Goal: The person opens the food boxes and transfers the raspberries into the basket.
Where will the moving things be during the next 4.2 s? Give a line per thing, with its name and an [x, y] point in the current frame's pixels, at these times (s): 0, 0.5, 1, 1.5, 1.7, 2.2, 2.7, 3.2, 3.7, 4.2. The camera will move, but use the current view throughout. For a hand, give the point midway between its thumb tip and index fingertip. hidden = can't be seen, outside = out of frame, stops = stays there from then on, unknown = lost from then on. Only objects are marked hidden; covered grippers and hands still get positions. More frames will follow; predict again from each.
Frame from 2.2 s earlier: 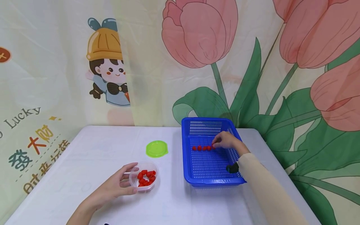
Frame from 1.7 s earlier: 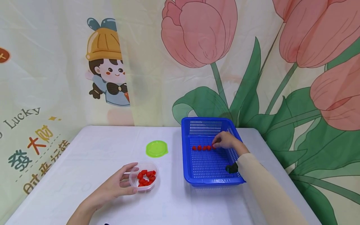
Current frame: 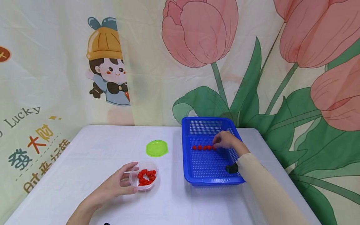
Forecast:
right hand: [204, 144] [200, 139] [186, 136] [166, 145] [158, 150] [144, 162] [138, 169] [136, 171] [137, 171] [135, 174]

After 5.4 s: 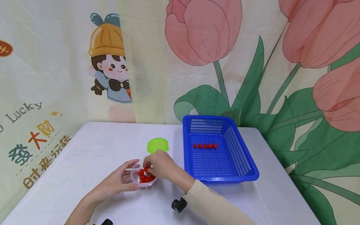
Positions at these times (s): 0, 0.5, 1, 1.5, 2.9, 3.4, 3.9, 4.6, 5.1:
red raspberry: [146, 169] [154, 160] [176, 143] [200, 130] [220, 142] [220, 144] [220, 145] stops
right hand: [137, 168] [145, 160] [166, 144] [190, 131] [211, 141] [211, 143] [210, 145] [211, 142] [195, 138]

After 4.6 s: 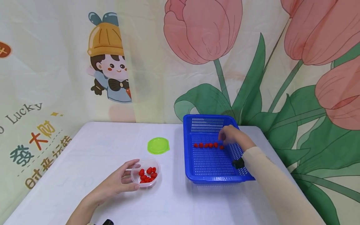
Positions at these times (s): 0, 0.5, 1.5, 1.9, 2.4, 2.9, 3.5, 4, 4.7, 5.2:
right hand: [211, 141] [195, 137] [145, 157] [140, 164] [137, 167] [135, 169] [133, 171] [132, 172] stops

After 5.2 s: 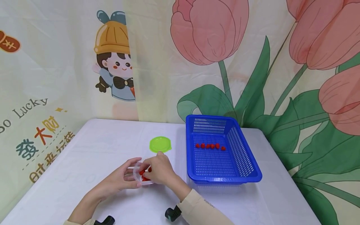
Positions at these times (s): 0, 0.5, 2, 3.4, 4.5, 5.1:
red raspberry: [142, 172] [142, 171] [195, 133] [199, 150] [199, 152] [199, 153]
right hand: [133, 171] [135, 169] [185, 132] [190, 148] [190, 151] [188, 144]

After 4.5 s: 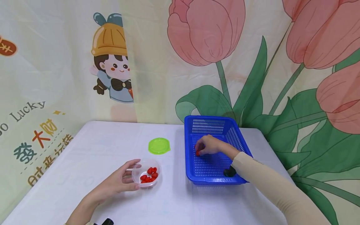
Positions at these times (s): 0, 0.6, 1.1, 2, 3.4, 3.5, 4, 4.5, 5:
right hand: [188, 151] [187, 145] [172, 150] [146, 166] [136, 174] stops

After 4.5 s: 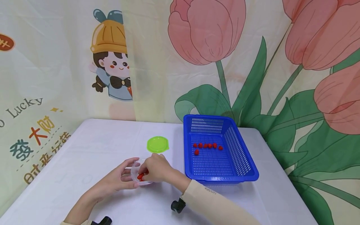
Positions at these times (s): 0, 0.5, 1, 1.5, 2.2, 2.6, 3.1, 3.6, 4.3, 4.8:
red raspberry: [140, 177] [140, 177] [142, 174] [158, 161] [194, 135] [200, 142] [202, 146] [202, 151] stops
right hand: [133, 174] [133, 174] [135, 171] [149, 160] [185, 136] [192, 140] [194, 145] [193, 149] stops

